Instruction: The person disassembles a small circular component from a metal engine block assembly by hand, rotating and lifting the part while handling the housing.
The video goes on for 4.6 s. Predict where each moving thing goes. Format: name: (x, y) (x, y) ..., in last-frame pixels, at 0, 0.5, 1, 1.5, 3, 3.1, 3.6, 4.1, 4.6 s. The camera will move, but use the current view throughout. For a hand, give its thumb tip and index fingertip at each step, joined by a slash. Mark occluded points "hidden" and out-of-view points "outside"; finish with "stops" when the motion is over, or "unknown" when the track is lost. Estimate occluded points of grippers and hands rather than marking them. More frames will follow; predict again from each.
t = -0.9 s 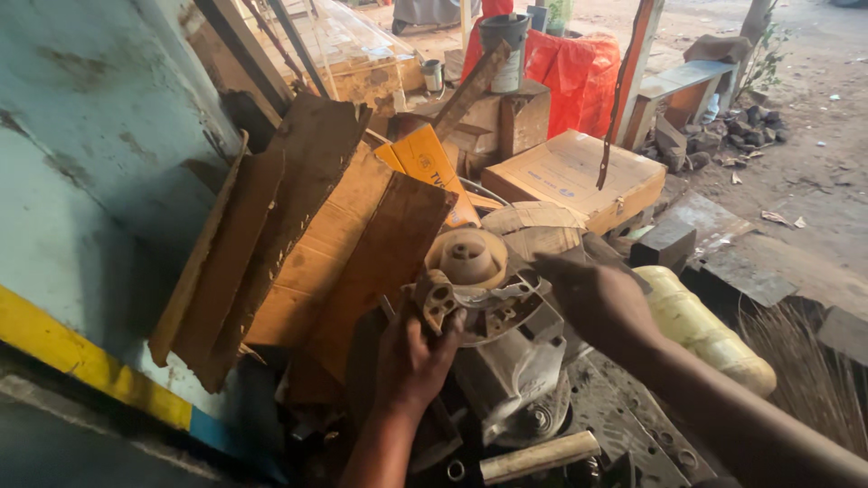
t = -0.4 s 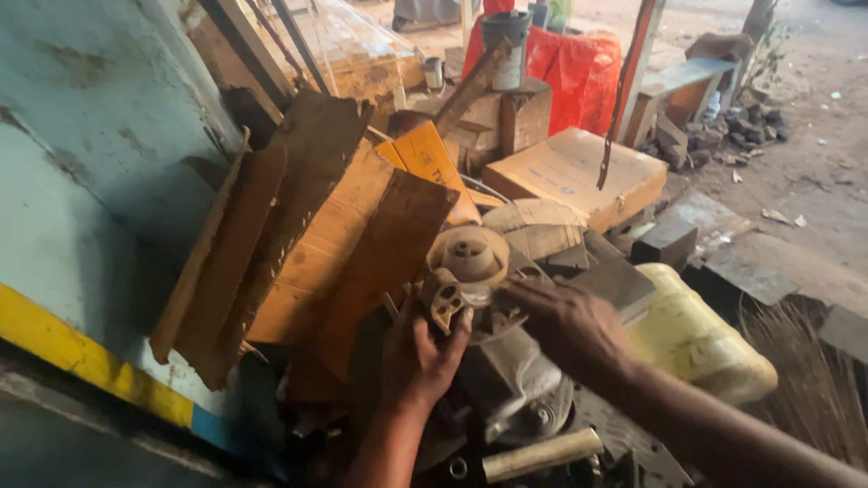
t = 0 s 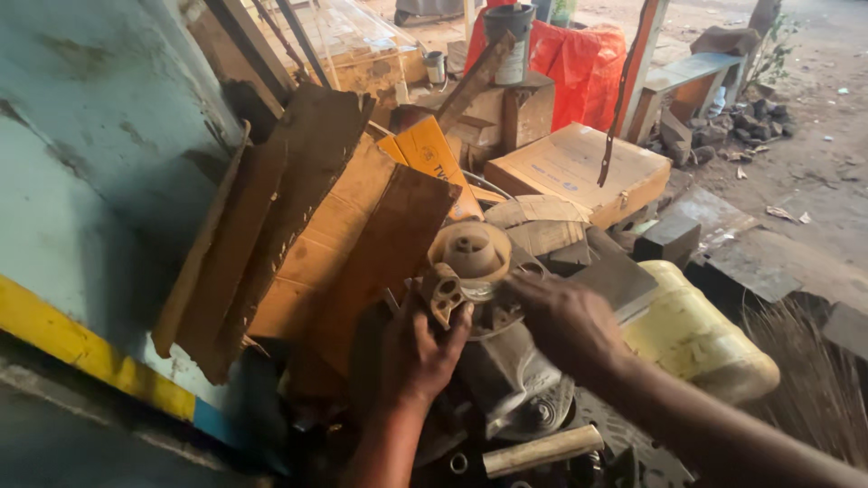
right hand: (526, 302)/(497, 281) (518, 305)/(506, 285) (524, 293)/(515, 281) (523, 316)/(504, 282) (519, 313)/(496, 282) (523, 304)/(498, 280) (530, 312)/(500, 278) (524, 307)/(514, 274) (528, 299)/(508, 277)

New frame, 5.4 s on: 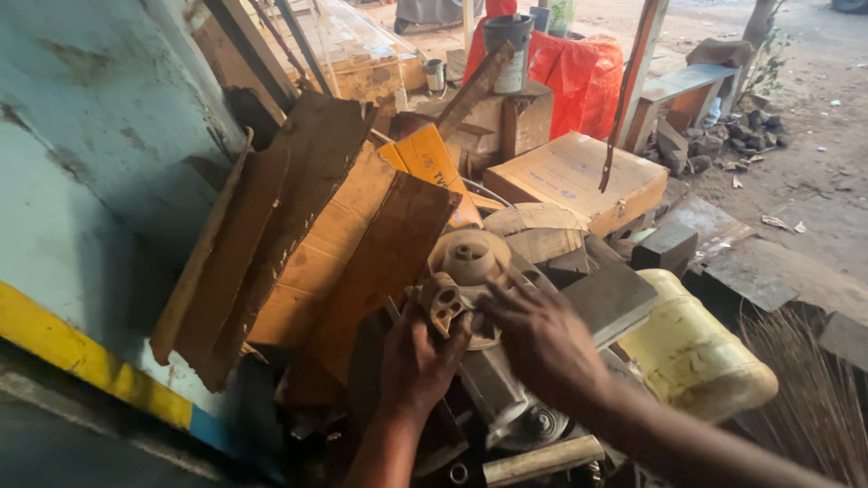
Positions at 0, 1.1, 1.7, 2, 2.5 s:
left hand: (466, 319)/(445, 289) (468, 321)/(444, 285) (470, 336)/(468, 306) (469, 331)/(462, 307) (470, 317)/(452, 292)
right hand: (504, 325)/(476, 301) (517, 319)/(495, 305) (546, 257)/(526, 221) (548, 267)/(534, 239) (489, 330)/(473, 290)

